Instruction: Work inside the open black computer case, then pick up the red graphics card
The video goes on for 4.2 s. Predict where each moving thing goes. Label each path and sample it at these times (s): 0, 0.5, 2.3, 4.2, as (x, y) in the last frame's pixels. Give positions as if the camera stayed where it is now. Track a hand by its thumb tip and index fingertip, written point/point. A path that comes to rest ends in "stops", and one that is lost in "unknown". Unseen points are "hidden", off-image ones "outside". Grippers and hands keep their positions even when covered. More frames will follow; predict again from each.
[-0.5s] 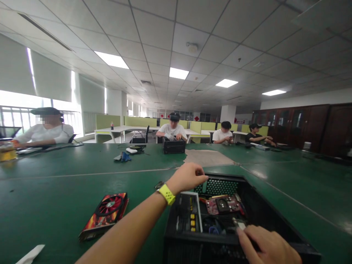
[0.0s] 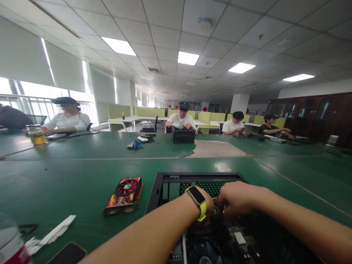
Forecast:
open black computer case: (212, 224) (212, 224) (213, 194) (213, 228)
right hand: (230, 216)/(225, 216) (218, 206)/(214, 203) (230, 158)/(233, 158) (223, 213)/(225, 212)

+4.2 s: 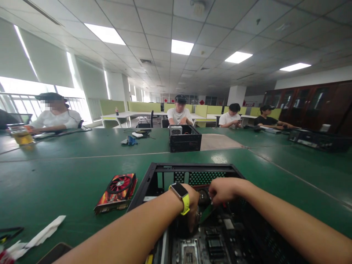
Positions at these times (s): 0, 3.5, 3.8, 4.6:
open black computer case: (206, 220) hidden (234, 224) (340, 188)
right hand: (217, 205)/(219, 203) (206, 215)/(208, 205) (185, 193)/(185, 192) (226, 179)/(229, 183)

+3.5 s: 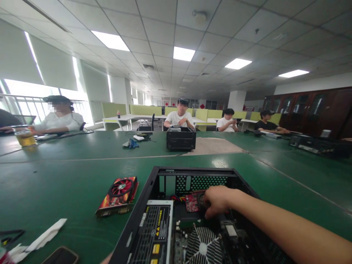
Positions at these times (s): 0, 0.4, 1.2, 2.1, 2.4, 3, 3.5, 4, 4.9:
open black computer case: hidden (237, 224) (350, 194) stops
right hand: (209, 220)/(210, 210) (188, 197)/(188, 196) (228, 184)/(231, 188) (199, 203)/(200, 226) (194, 225)/(190, 253) unknown

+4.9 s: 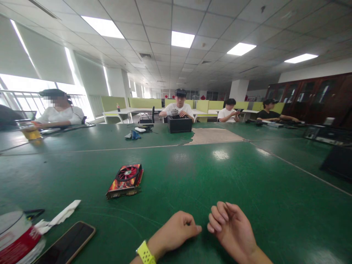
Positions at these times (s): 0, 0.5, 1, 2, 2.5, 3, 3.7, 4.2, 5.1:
left hand: (202, 229)/(192, 236) (205, 226)/(207, 230) (194, 231)/(194, 238) (185, 223)/(186, 228) (185, 224)/(186, 230) (186, 224)/(185, 230) (187, 224)/(182, 228) (155, 186)/(150, 180) (134, 181)/(118, 178)
right hand: (225, 203)/(230, 220) (220, 205)/(219, 219) (202, 231)/(204, 241) (199, 242)/(197, 248) (196, 245)/(198, 251) (200, 235)/(197, 236) (200, 233)/(197, 219) (202, 232)/(197, 218) (199, 237)/(194, 225)

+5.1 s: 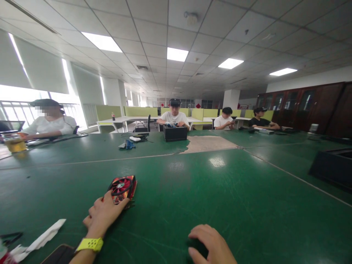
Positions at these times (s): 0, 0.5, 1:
red graphics card: (120, 192) (149, 197) (145, 198)
left hand: (126, 194)/(110, 192) (140, 206)/(139, 189) (143, 205)/(134, 189)

